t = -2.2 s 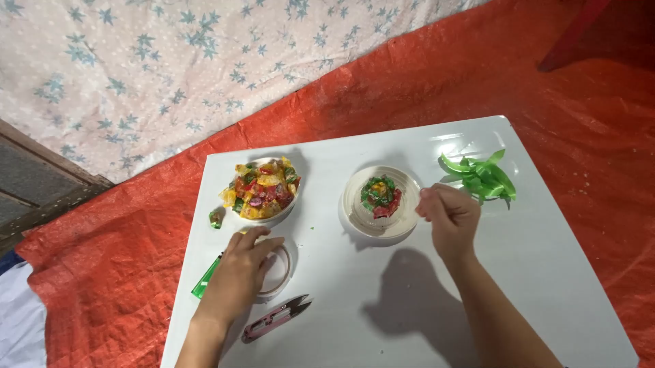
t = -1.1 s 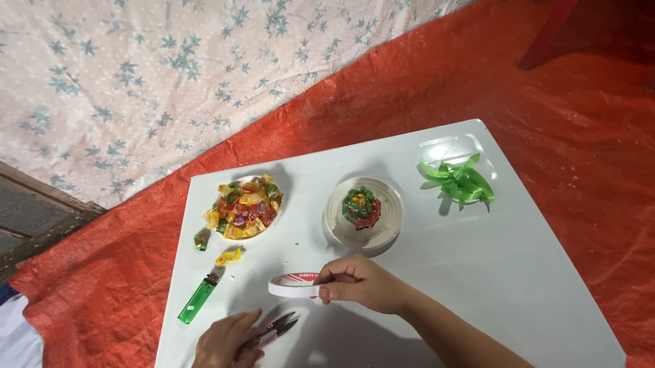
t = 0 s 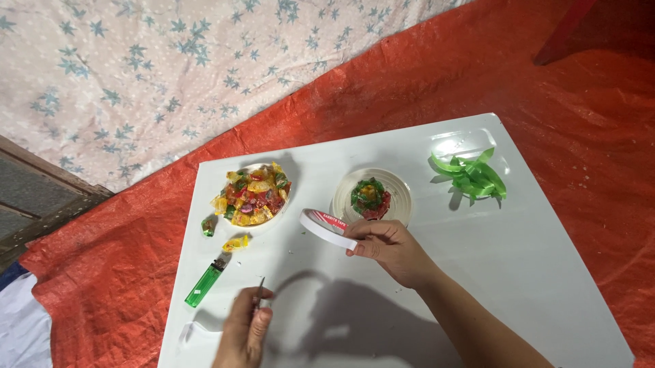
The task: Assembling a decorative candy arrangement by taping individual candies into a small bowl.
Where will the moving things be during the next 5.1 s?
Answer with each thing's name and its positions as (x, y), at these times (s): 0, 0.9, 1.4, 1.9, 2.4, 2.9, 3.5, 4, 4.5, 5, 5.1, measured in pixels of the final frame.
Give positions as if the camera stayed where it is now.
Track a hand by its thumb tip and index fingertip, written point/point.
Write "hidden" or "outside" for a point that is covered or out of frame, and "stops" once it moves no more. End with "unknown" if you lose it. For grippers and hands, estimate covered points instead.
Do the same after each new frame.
roll of white double-sided tape: (330, 229) (326, 238) (324, 236) (324, 238) (324, 240) (321, 238) (312, 250) (308, 279) (274, 294) stops
pink thread snips: (258, 297) (343, 283) (340, 281) (341, 279) (343, 279) (340, 275) (313, 307) (270, 307) (256, 334) (240, 340) (239, 341)
left hand: (264, 311)/(271, 296) (344, 293)/(339, 320) (345, 286)/(342, 314) (346, 284)/(343, 314) (345, 284)/(343, 315) (343, 280)/(340, 312) (328, 325)/(334, 316) (273, 304)/(288, 284) (255, 336)/(262, 306) (240, 338)/(234, 333) (243, 344)/(238, 327)
right hand: (350, 250)/(342, 242) (354, 263)/(345, 249) (354, 263)/(343, 248) (352, 263)/(343, 252) (353, 265)/(344, 255) (352, 264)/(340, 250) (353, 246)/(325, 253) (346, 264)/(318, 283) (355, 264)/(335, 253) (375, 254)/(358, 233) (373, 256)/(357, 233)

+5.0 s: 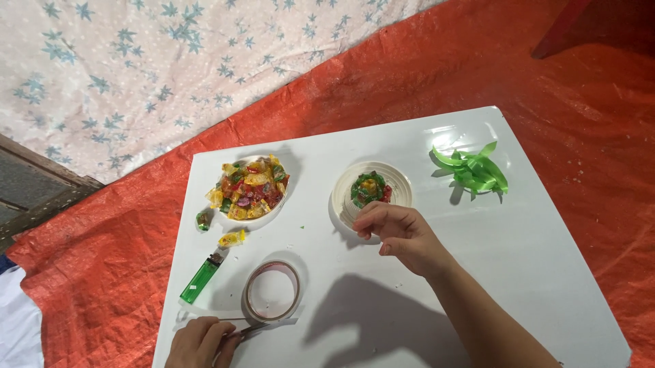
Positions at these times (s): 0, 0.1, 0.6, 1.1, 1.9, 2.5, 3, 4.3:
pink thread snips: (237, 335) (236, 337) (252, 330) stops
red wrapped candy: hidden hidden hidden hidden (240, 182) (312, 207) (362, 221) (358, 212)
left hand: (236, 333)/(231, 328) (240, 339)/(235, 322) (352, 272)/(361, 260) (362, 279)/(358, 280) (241, 197)/(240, 152) (326, 219)/(269, 158) (357, 226)/(326, 180) (347, 225)/(306, 187)
right hand: (377, 249)/(359, 227) (376, 251)/(359, 228) (362, 274)/(342, 224) (362, 275)/(340, 232) (359, 246)/(343, 231) (365, 227)/(352, 214) (370, 221)/(367, 222) (367, 220)/(362, 219)

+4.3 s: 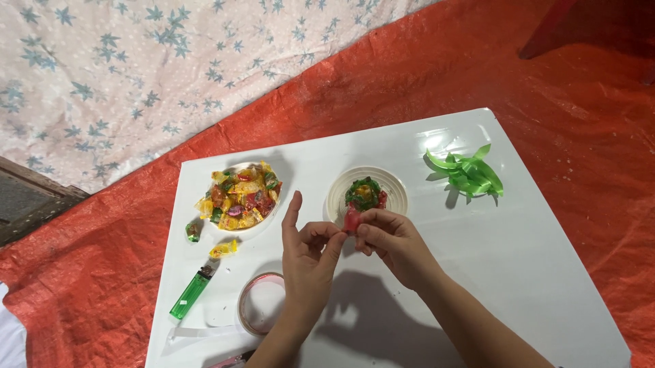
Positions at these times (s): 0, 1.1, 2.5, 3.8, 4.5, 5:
red wrapped candy: (351, 221) (357, 207) (356, 209) (366, 211) (351, 223) (343, 222)
left hand: (340, 235)/(297, 196) (339, 241)/(352, 222) (336, 239)/(348, 224) (328, 235)/(340, 218) (339, 236)/(344, 235) (338, 234)/(338, 233)
right hand: (361, 229)/(356, 228) (360, 220)/(359, 195) (360, 225)/(361, 193) (365, 225)/(372, 187) (353, 238)/(361, 193) (356, 230)/(353, 242)

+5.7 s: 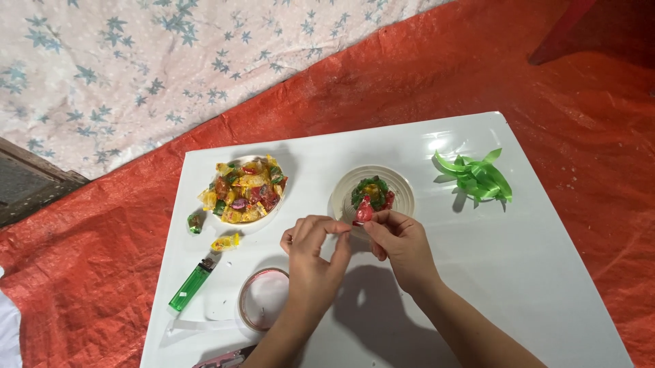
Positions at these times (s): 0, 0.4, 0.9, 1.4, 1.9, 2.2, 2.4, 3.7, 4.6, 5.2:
red wrapped candy: (363, 212) (356, 218) (354, 224) (355, 224) (363, 219) (376, 210) (380, 208) (334, 222) (352, 228) (369, 226)
left hand: (347, 236)/(349, 234) (346, 234)/(347, 239) (342, 237)/(346, 239) (342, 239)/(343, 241) (338, 235)/(340, 236) (348, 259)/(352, 262) (369, 283)/(372, 299) (334, 219)/(335, 211) (352, 230)/(354, 224) (367, 227)/(371, 223)
right hand: (367, 223)/(369, 231) (359, 230)/(354, 233) (357, 235)/(350, 234) (357, 235)/(352, 239) (364, 231)/(365, 235) (375, 223)/(379, 231) (381, 219)/(384, 225) (410, 196)/(404, 181) (370, 236)/(383, 171) (368, 239)/(377, 184)

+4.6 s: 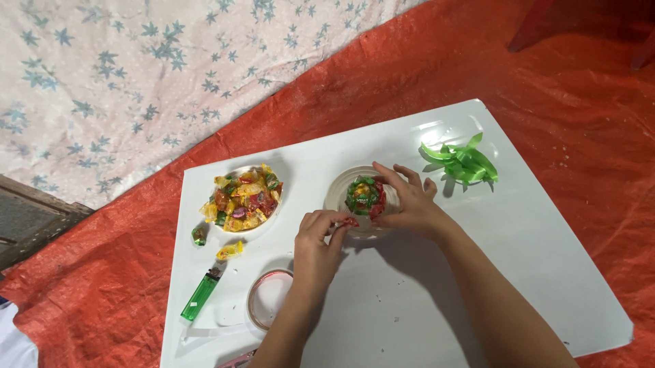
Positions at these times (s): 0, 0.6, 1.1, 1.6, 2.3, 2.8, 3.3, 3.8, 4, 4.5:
red wrapped candy: (348, 222) (364, 217) stops
left hand: (349, 224)/(349, 217) (363, 218)/(366, 214) (363, 218)/(365, 215) (362, 219)/(365, 215) (361, 219)/(363, 214) (361, 217)/(362, 214) (360, 217)/(351, 206) (351, 220)/(348, 215) (351, 222)/(351, 216) (351, 220)/(351, 220)
right hand: (367, 228)/(373, 165) (366, 231)/(368, 178) stops

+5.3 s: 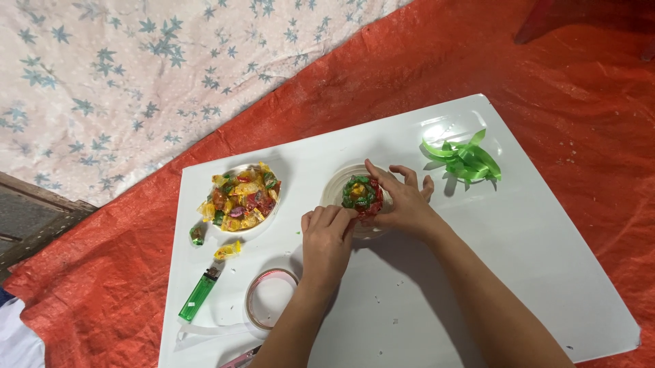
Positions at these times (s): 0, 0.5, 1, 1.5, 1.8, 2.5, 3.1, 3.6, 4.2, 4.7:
roll of white double-sided tape: (272, 298) (272, 298) (272, 298) (272, 298) (272, 298) (296, 271) (303, 275) (313, 242) (324, 221) (329, 210)
pink thread snips: (242, 359) (242, 359) (242, 359) (242, 359) (242, 359) (242, 359) (242, 359) (242, 359) (249, 350) (250, 297)
left hand: (353, 218)/(357, 216) (328, 219)/(326, 207) (320, 214)/(319, 206) (294, 209)/(298, 200) (263, 266)/(263, 246) (294, 244)/(300, 245) (308, 245)/(313, 248) (247, 283)/(244, 254) outside/(251, 333) (267, 312)/(273, 287)
right hand: (359, 227)/(367, 164) (366, 217)/(383, 154) (362, 221)/(377, 157) (361, 223)/(373, 160) (375, 224)/(378, 163) (332, 264)/(312, 258) (327, 296)/(315, 285) (343, 264)/(331, 252) (351, 244)/(339, 235) (354, 237)/(343, 224)

